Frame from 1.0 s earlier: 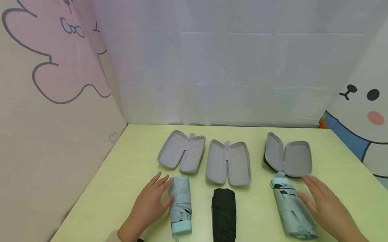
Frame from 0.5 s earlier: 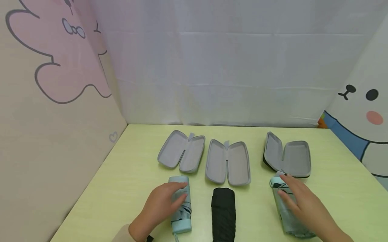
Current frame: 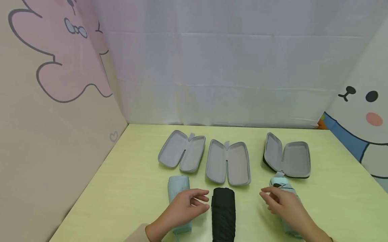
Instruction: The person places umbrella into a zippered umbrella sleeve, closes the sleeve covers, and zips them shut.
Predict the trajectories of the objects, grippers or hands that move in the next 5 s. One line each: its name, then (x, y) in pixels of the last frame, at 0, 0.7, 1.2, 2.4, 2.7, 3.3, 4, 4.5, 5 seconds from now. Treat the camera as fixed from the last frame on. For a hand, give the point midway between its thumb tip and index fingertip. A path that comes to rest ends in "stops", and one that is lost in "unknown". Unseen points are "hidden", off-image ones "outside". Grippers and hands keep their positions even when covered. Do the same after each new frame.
black folded umbrella: (223, 215) (223, 215) (223, 215) (218, 208) (212, 192) (211, 172) (214, 149) (211, 139) (216, 149)
left hand: (208, 199) (212, 205) (216, 207) (216, 195) (210, 179) (209, 162) (209, 139) (206, 129) (213, 138)
right hand: (259, 193) (238, 208) (233, 209) (245, 193) (248, 187) (246, 179) stops

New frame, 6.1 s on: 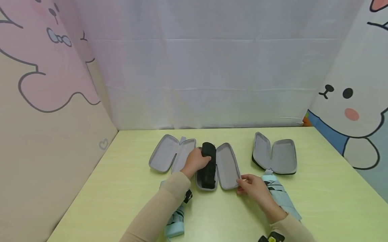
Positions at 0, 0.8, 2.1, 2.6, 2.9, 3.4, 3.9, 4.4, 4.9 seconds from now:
black folded umbrella: (208, 165) (207, 169) (210, 172) stops
left hand: (206, 155) (205, 159) (206, 163) (206, 164) (203, 162) (201, 160) stops
right hand: (238, 179) (241, 181) (245, 180) (244, 179) (243, 177) (240, 176) (237, 176) (232, 176) (228, 176)

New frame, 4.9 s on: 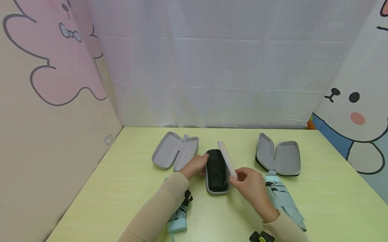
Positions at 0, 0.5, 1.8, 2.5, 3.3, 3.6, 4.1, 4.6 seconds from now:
left hand: (206, 157) (206, 157) (208, 158) (205, 159) (205, 162) (208, 165) stops
right hand: (231, 176) (227, 177) (218, 183) (213, 185) (211, 187) (212, 187) (213, 189) (232, 158)

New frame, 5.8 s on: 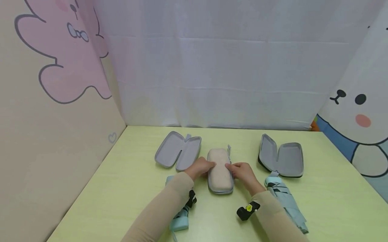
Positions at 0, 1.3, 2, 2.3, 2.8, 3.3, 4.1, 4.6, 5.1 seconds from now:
beige zippered umbrella case with gray lining: (221, 171) (222, 158) (222, 159) (224, 161) (223, 161) (221, 161) (219, 160) stops
left hand: (210, 164) (217, 152) (217, 152) (219, 154) (219, 155) (217, 154) (216, 153) (214, 152) (213, 151)
right hand: (227, 167) (230, 153) (234, 153) (233, 151) (236, 151) (234, 153) (234, 155) (233, 156) (232, 157)

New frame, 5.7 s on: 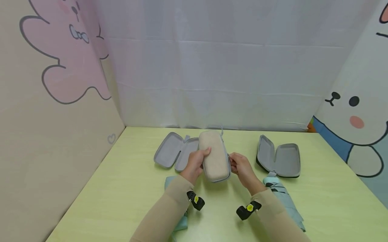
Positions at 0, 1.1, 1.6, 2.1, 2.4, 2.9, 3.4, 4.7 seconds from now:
beige zippered umbrella case with gray lining: (214, 156) (212, 154) (212, 153) (210, 152) (208, 150) (207, 149) (206, 147) (211, 146)
left hand: (209, 149) (206, 146) (206, 146) (203, 145) (201, 144) (199, 143) (198, 142) (208, 144)

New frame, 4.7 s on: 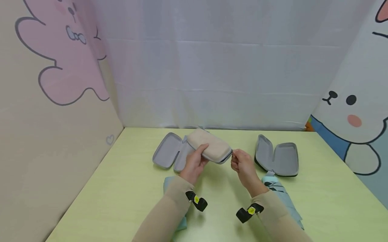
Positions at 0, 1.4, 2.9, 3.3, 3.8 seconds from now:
beige zippered umbrella case with gray lining: (210, 146) (207, 144) (206, 141) (215, 140) (218, 142)
left hand: (207, 144) (206, 144) (201, 139) stops
right hand: (233, 156) (229, 157) (233, 154) (244, 148) (246, 147)

